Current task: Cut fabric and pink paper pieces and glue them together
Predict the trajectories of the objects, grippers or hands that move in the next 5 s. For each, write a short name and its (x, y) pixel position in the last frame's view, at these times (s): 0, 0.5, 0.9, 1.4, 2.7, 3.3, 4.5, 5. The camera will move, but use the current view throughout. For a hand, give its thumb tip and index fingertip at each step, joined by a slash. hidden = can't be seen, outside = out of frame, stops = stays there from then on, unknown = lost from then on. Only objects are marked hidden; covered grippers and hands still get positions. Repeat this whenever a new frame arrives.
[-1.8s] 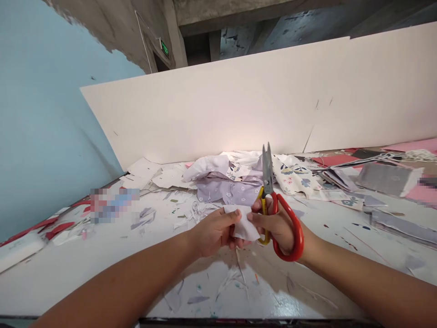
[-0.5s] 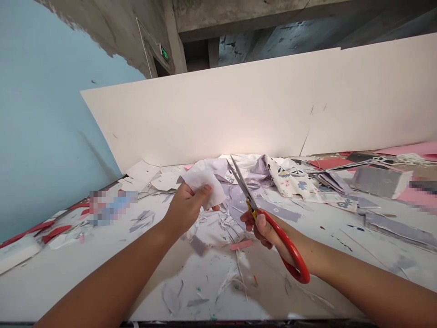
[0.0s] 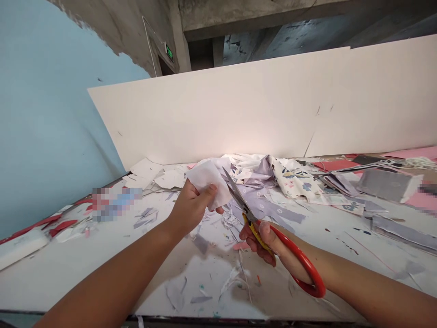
right hand: (261, 221)/(251, 247) (257, 223)/(252, 250) (254, 224)/(257, 249) (252, 223)/(260, 250) (247, 224)/(260, 251) unknown

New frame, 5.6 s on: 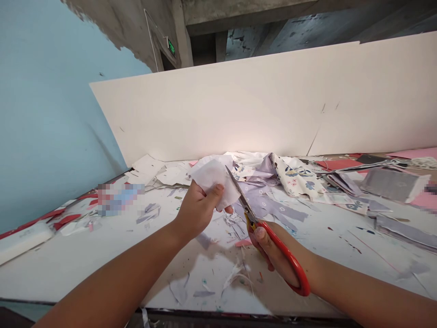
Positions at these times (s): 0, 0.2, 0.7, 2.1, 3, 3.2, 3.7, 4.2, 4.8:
red and yellow scissors: (251, 216) (251, 216) (260, 209) (252, 215) (252, 215) (253, 215) (264, 202) (284, 192) (290, 186)
small lilac fabric piece: (218, 182) (217, 183) (216, 182) (217, 182) (216, 182) (216, 183) (217, 183) (253, 234) (247, 207)
left hand: (224, 183)/(224, 186) (223, 183)/(224, 186) (223, 182)/(224, 182) (225, 183)/(226, 188) (224, 183)/(225, 191) (224, 183)/(225, 189) (226, 186)/(225, 187) (254, 255)/(257, 209) (224, 211)/(219, 213)
right hand: (255, 226)/(265, 251) (253, 225)/(266, 250) (262, 221)/(256, 237) (259, 230)/(260, 249) (255, 227)/(266, 250) (254, 224)/(268, 245) (264, 208)/(258, 226) (258, 213)/(256, 216) (263, 203)/(270, 200)

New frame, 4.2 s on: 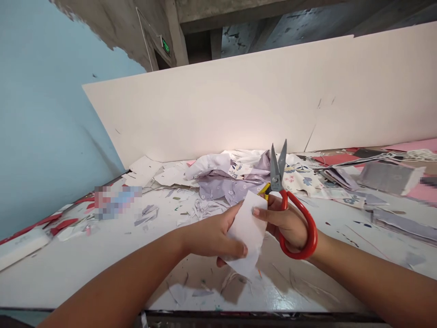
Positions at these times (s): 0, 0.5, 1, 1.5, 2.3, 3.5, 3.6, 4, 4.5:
red and yellow scissors: (279, 190) (286, 183) (277, 187) (275, 190) (294, 170) (281, 149) (284, 139) (296, 104) (293, 94)
small lilac fabric piece: (247, 233) (242, 206) (216, 204) (159, 207) (168, 210) (170, 206) stops
large white fabric: (246, 157) (246, 157) (246, 157) (246, 157) (246, 157) (252, 153) (253, 152) (270, 143) (245, 132)
left hand: (250, 253)/(254, 207) (221, 210)/(217, 212) (195, 193)/(194, 195) (153, 177)/(151, 182) (176, 189)/(184, 188) (243, 209)/(248, 207) (243, 207)/(248, 206) (255, 178)/(254, 165) (222, 124)/(225, 123)
right hand: (254, 211)/(252, 215) (260, 201)/(267, 197) (256, 204)/(260, 201) (256, 207)/(259, 204) (275, 188)/(277, 185) (279, 151)/(279, 151) (279, 145)/(279, 146) (275, 123)/(281, 119) (273, 107)/(281, 111)

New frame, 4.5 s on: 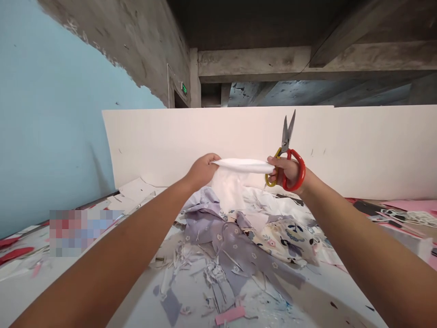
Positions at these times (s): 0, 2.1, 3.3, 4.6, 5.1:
red and yellow scissors: (285, 151) (290, 184) hidden (229, 265) (225, 281)
large white fabric: (239, 178) (244, 212) (239, 234) (259, 231) (258, 232)
left hand: (217, 166)/(221, 165) (181, 194)/(182, 189) (175, 212)/(177, 208) (181, 243)/(180, 241) (181, 248)/(183, 237)
right hand: (266, 159)/(274, 164) (299, 200)/(299, 194) unknown

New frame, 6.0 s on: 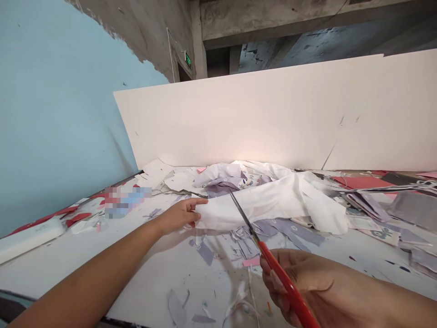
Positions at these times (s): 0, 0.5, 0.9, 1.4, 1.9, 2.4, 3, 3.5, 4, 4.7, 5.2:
red and yellow scissors: (258, 241) (254, 248) (259, 254) (257, 252) (255, 255) (249, 265) (254, 248) (253, 243) (251, 242) stops
left hand: (200, 215)/(207, 201) (201, 220)/(204, 202) (207, 227)/(204, 207) (210, 226)/(206, 208) (205, 214)/(207, 209) (202, 214)/(202, 203) (203, 209)/(202, 199) stops
right hand: (279, 294)/(276, 282) (265, 279)/(276, 286) (271, 241)/(275, 291) (265, 249)/(267, 298) (261, 241)/(259, 294) (256, 239)/(256, 319) (258, 226)/(259, 283) (255, 227)/(252, 272) (253, 227)/(251, 269) (250, 228)/(251, 268) (249, 234)/(252, 270)

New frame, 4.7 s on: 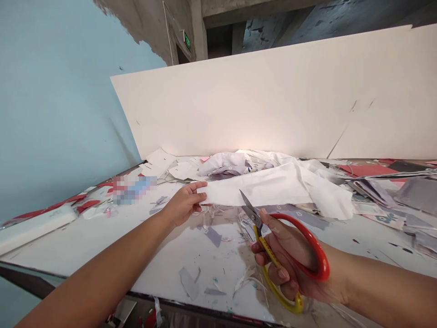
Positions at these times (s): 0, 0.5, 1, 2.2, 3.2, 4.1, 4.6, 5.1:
red and yellow scissors: (259, 224) (258, 225) (256, 225) (255, 218) (249, 216) (247, 215) (255, 207) (259, 199)
large white fabric: (281, 187) (282, 186) (282, 186) (282, 187) (281, 187) (281, 188) (291, 184) (291, 184)
left hand: (208, 194)/(207, 185) (207, 195)/(207, 185) (207, 195)/(206, 184) (207, 194)/(207, 183) (207, 194)/(207, 183) (207, 195)/(206, 183) (194, 194)/(199, 179) (188, 186)/(190, 179)
right hand: (259, 212)/(261, 248) (258, 217)/(262, 250) (260, 217)/(257, 252) (261, 205)/(253, 243) (252, 204)/(250, 236) (250, 207)/(250, 240) (261, 191)/(265, 238) (266, 182)/(270, 220)

